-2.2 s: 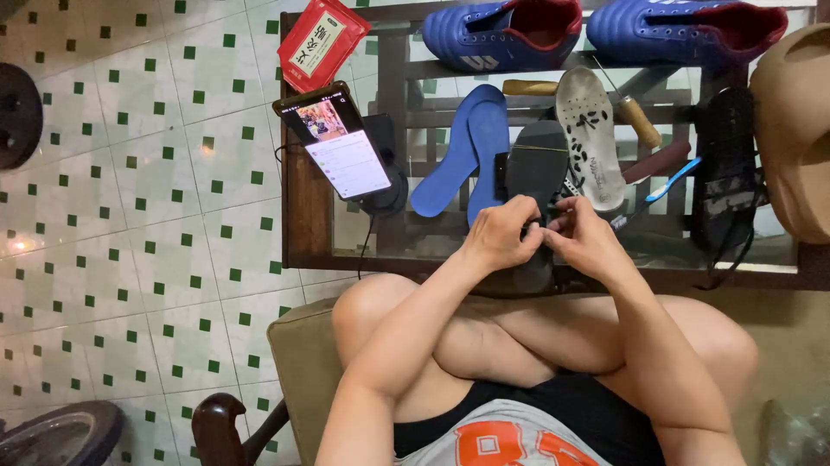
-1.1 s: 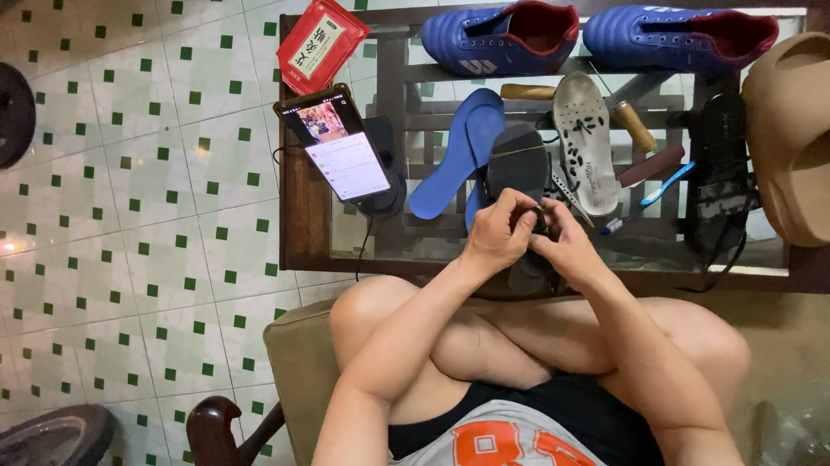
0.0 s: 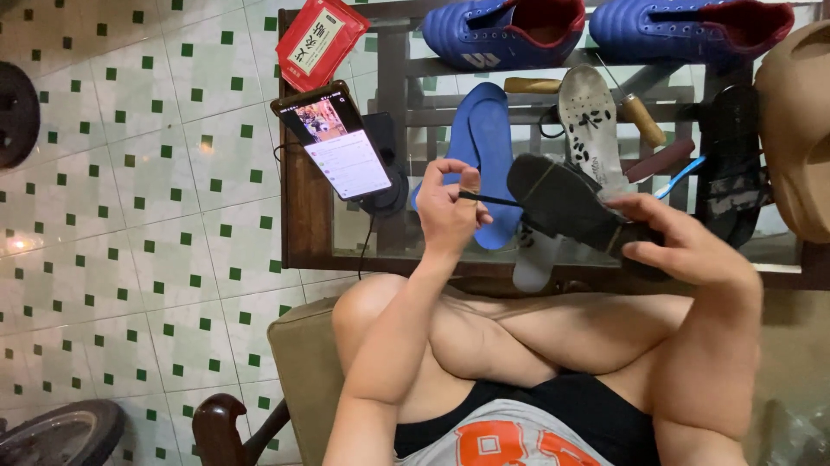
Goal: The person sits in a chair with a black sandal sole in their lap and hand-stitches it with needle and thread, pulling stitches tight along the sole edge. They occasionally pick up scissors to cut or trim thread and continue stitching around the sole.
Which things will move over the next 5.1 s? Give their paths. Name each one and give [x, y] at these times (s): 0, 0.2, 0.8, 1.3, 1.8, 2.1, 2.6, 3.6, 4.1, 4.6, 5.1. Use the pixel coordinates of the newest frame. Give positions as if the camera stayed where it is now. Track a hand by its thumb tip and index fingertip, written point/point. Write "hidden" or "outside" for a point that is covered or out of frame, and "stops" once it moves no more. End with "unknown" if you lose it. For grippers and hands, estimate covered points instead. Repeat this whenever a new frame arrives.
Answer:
black sandal: [577, 211] [600, 220] [598, 223] [632, 214] [675, 191] [733, 146] [701, 119] [542, 162] stops
black stitching cord: [490, 199] [505, 218] [507, 233] [511, 223] [505, 236] [526, 221] [443, 220] stops
left hand: [481, 169]/[461, 171] [496, 177]/[468, 172] [509, 210]/[502, 214] [483, 197]/[475, 199] [444, 198]/[436, 196] [508, 260]/[507, 253] [512, 215]/[507, 196] [361, 150]/[314, 121] [333, 169]/[276, 137] [270, 162]/[267, 142] [313, 169]/[265, 155]
right hand: [634, 250]/[615, 201] [664, 255]/[641, 208] [659, 262]/[629, 219] [690, 255]/[665, 210] [726, 244]/[715, 198] [757, 212]/[774, 155] [664, 204]/[705, 151] [550, 226]/[563, 179] stops

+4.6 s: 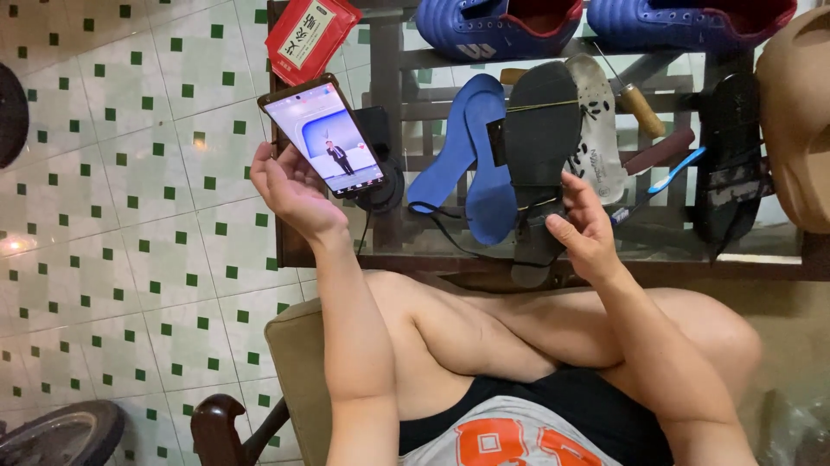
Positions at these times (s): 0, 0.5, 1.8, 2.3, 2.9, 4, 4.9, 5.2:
black sandal: [541, 155] [542, 157] [535, 148] [521, 156] [535, 152] [512, 170] [533, 155] [535, 153]
left hand: [267, 161]/[264, 142] [310, 168]/[262, 155] [516, 206]/[510, 229] [534, 292]/[520, 303] [515, 200]/[499, 183] [527, 221]/[532, 222] [543, 238]/[557, 220] [541, 232]/[552, 218]
right hand: [551, 219]/[562, 172] [554, 219]/[565, 173] [530, 242]/[554, 175] [524, 247]/[546, 185] [532, 252]/[556, 182] [523, 258]/[536, 195] [537, 252]/[548, 186] [535, 252]/[549, 185]

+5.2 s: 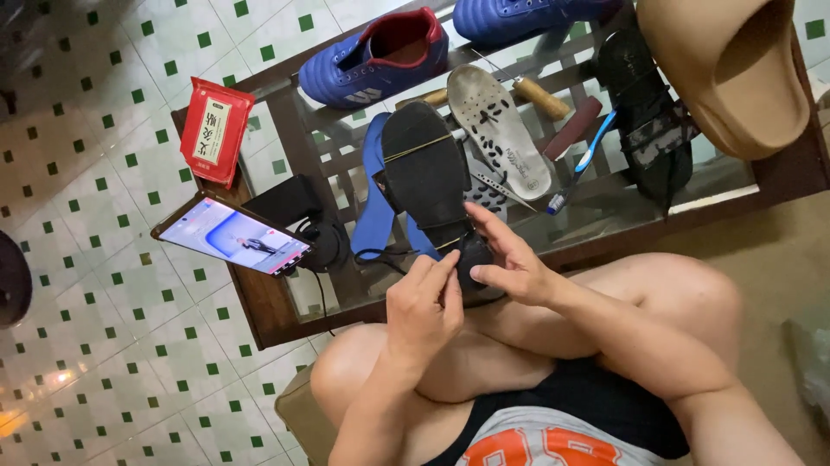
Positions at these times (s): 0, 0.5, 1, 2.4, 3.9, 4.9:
left hand: [450, 270]/[460, 251] [461, 275]/[470, 242] [449, 265]/[459, 234] [445, 243]/[457, 242] [466, 257]/[455, 263] [451, 246]/[449, 250]
right hand: [471, 276]/[465, 203] [477, 268]/[458, 205] [474, 245]/[464, 195] [471, 234]/[455, 204] [464, 248]/[455, 208] [465, 239]/[458, 211]

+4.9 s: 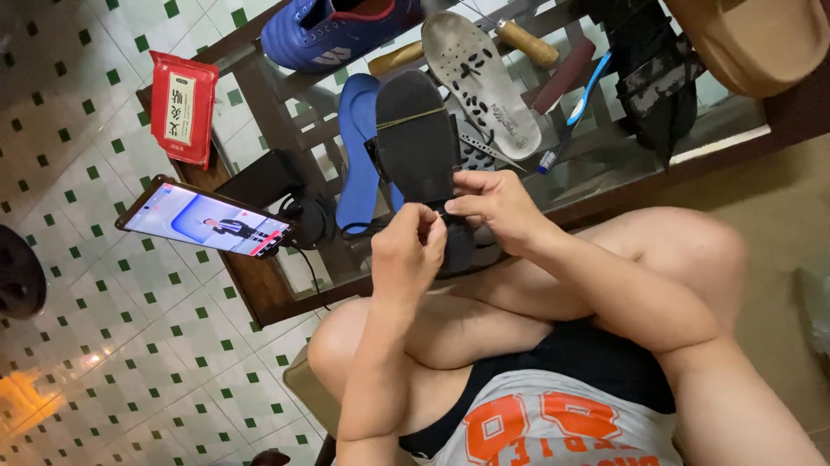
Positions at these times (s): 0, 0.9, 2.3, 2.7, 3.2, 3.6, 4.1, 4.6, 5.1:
black sandal: [421, 158] [407, 167] [411, 166] [409, 167] [415, 163] stops
slim metal thread scissors: [490, 151] [469, 138] [479, 170] [484, 156] [464, 197] stops
left hand: [435, 219]/[433, 224] [439, 196]/[436, 200] [439, 204]/[438, 202] [438, 204]/[431, 202] [418, 201]/[427, 191] [370, 196]/[374, 188] [305, 216]/[239, 230] [348, 219]/[316, 198] [423, 191]/[408, 179]
right hand: [453, 209]/[444, 179] [489, 153]/[494, 136] [463, 183]/[469, 172] [480, 154]/[472, 168] [462, 234]/[466, 187] stops

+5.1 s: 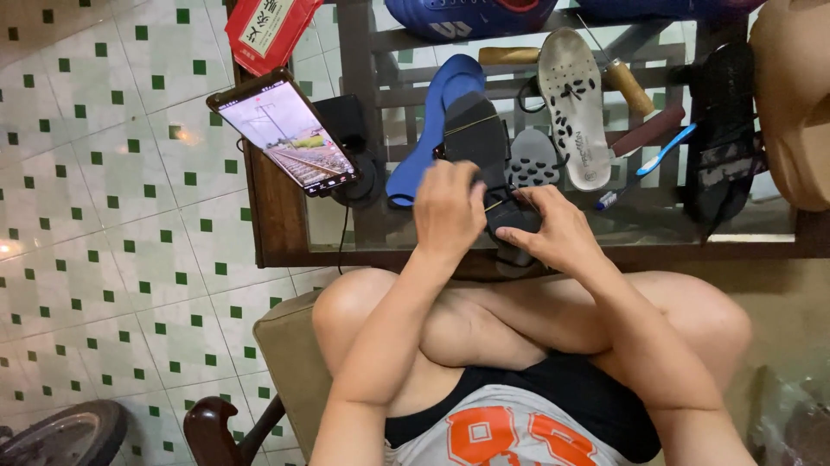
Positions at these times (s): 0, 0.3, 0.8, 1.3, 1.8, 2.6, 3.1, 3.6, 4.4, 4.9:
black sandal: [481, 160] [481, 166] [482, 161] [476, 159] [475, 157] [482, 157] [521, 132] [627, 81] [713, 81] [625, 115]
black stitching cord: [402, 201] [402, 201] [402, 201] [402, 201] [402, 201] [495, 202] [492, 194] [532, 206] [481, 279] [613, 338]
slim metal thread scissors: [521, 201] [522, 204] [522, 201] [514, 201] [512, 199] [528, 199] hidden hidden hidden [631, 212]
left hand: [483, 186]/[478, 169] [404, 174]/[370, 153] [426, 187]/[454, 164] [483, 207]/[475, 200] [479, 208]/[472, 210] [486, 209]/[486, 212] [461, 213]/[455, 192] [438, 300]/[454, 280] [362, 464]/[384, 439] [643, 227]/[624, 221]
right hand: [502, 234]/[516, 196] [501, 236]/[515, 198] [501, 235]/[515, 197] [498, 237]/[510, 197] [498, 236]/[510, 197] [506, 228]/[508, 208] [542, 212]/[558, 169] [620, 158]/[658, 117] [678, 182]/[725, 128] [580, 253]/[606, 200]

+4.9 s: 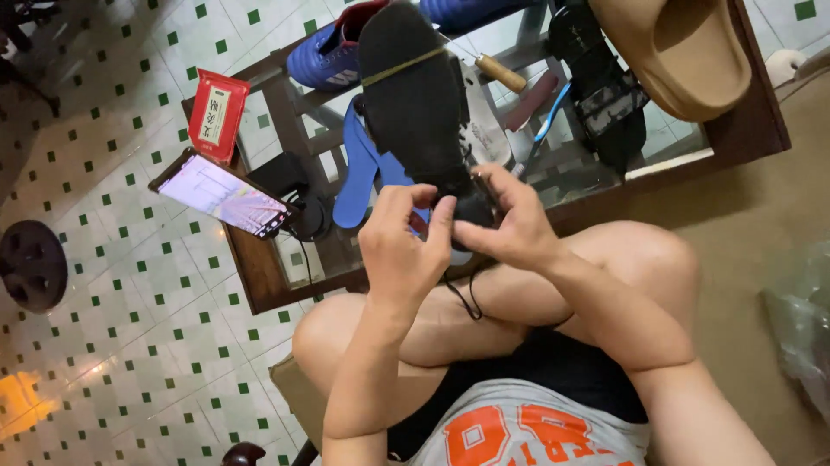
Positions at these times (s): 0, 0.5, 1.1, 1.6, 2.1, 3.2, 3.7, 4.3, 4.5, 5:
black sandal: [418, 114] [401, 129] [427, 127] [416, 140] [421, 143] [438, 148] [422, 149] [430, 151] [431, 148] [419, 146]
black stitching cord: [467, 295] [452, 275] [441, 224] [453, 234] [443, 242] [442, 226] [434, 225] [443, 225] [443, 224] [432, 226]
slim metal thread scissors: [481, 185] [457, 191] [470, 192] [470, 204] [469, 210] [476, 187] [460, 190] [463, 192] [461, 194] [449, 191]
left hand: [453, 195]/[436, 195] [429, 210]/[424, 221] [409, 295]/[406, 306] [417, 197]/[419, 193] [431, 208]/[432, 206] [419, 201]/[423, 196] [414, 194]/[413, 207] [428, 215]/[426, 232] [432, 223]/[424, 234] [427, 226]/[412, 238]
right hand: [449, 231]/[458, 181] [430, 222]/[442, 179] [447, 221]/[456, 171] [442, 237]/[455, 192] [440, 237]/[457, 198] [457, 192]/[466, 207] [437, 194]/[459, 212] [441, 191]/[469, 211] [441, 192]/[465, 212] [431, 196]/[446, 205]

